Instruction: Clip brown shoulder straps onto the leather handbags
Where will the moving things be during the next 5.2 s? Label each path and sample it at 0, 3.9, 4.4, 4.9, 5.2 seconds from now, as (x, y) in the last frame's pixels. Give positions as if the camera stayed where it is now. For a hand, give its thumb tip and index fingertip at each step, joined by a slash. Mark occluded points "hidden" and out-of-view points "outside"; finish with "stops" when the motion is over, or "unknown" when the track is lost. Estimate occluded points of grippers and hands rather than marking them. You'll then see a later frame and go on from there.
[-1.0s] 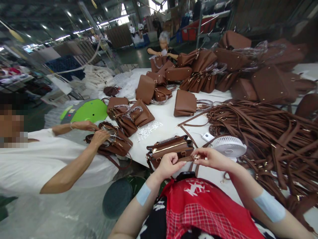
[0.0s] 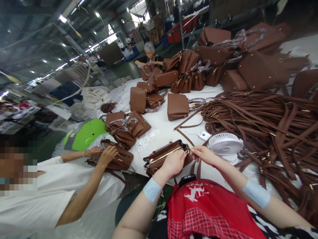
brown shoulder strap: (197, 165) hidden hidden (122, 156) (122, 156)
brown leather handbag: (178, 106) (178, 106) (173, 105) (167, 112) (164, 118)
left hand: (185, 155)/(185, 157) (186, 114)/(184, 110) (180, 109)/(181, 108) (154, 100)/(155, 99) (151, 105)/(152, 103)

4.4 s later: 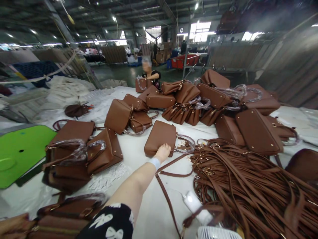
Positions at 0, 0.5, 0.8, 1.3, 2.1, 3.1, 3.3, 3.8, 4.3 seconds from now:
brown leather handbag: (67, 218) (67, 218) (67, 218) (67, 218) outside outside outside outside outside
brown shoulder strap: hidden (43, 220) (43, 220) (43, 220) outside outside outside outside outside
brown leather handbag: (161, 139) (141, 178) (121, 223) (149, 182) stops
left hand: (168, 150)/(170, 148) (129, 150)/(132, 145) (112, 175)/(118, 167) (130, 167)/(134, 165) outside outside outside outside outside

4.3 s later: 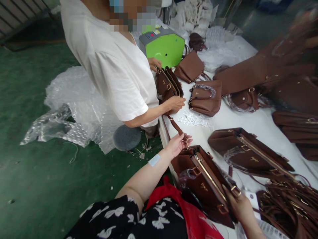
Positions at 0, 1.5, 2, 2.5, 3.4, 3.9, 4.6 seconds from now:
brown leather handbag: (248, 154) (248, 154) (248, 154) (260, 161) (248, 162) (233, 195) (275, 234)

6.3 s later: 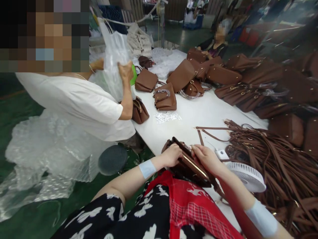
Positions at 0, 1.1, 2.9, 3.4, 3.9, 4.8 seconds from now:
brown leather handbag: (188, 166) (179, 157) (178, 158) (190, 157) (202, 166) (202, 166)
left hand: (179, 162)/(183, 162) (162, 136)/(164, 139) (169, 136)/(169, 139) (169, 138)/(167, 139) (172, 136)/(167, 134) (215, 207)/(215, 202)
right hand: (190, 146)/(193, 156) (173, 136)/(174, 142) (173, 140)/(173, 141) (207, 164)/(204, 161) (239, 216)/(237, 209) (234, 224)/(229, 213)

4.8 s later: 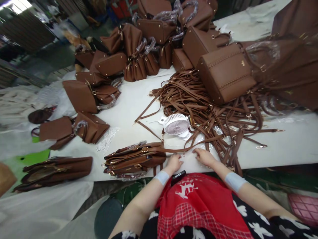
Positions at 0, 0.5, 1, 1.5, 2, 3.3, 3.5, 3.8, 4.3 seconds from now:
brown leather handbag: (135, 160) (135, 160) (135, 160) (135, 160) (135, 160) (138, 155) stops
left hand: (181, 163)/(181, 159) (177, 161)/(178, 158) (176, 157)/(179, 159) (179, 165)/(181, 167) (148, 183)/(147, 182) (99, 168)/(105, 166) stops
right hand: (198, 157)/(194, 154) (197, 157)/(193, 154) (193, 157)/(188, 151) (188, 158)/(183, 155) (190, 160)/(184, 155) (102, 153)/(105, 155) (102, 153)/(106, 156) (101, 155)/(106, 157) (104, 153)/(107, 156)

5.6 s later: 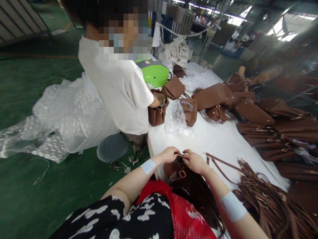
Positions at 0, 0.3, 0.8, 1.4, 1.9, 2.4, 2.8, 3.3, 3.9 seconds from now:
brown leather handbag: (191, 186) (186, 184) (186, 177) (193, 185) (192, 185) (191, 184) (192, 186) (196, 190) (206, 195)
left hand: (178, 155)/(181, 156) (178, 156)/(178, 157) (181, 149)/(181, 152) (190, 157)/(187, 159) (188, 159)/(187, 160) (188, 158)/(187, 160) (188, 160)/(187, 163) (187, 157)/(186, 156) outside
right hand: (184, 158)/(183, 162) (182, 158)/(180, 158) (189, 158)/(185, 157) (189, 160)/(186, 161) (189, 161)/(186, 163) (189, 161)/(186, 164) (187, 162)/(186, 167) (221, 201)/(219, 189) outside

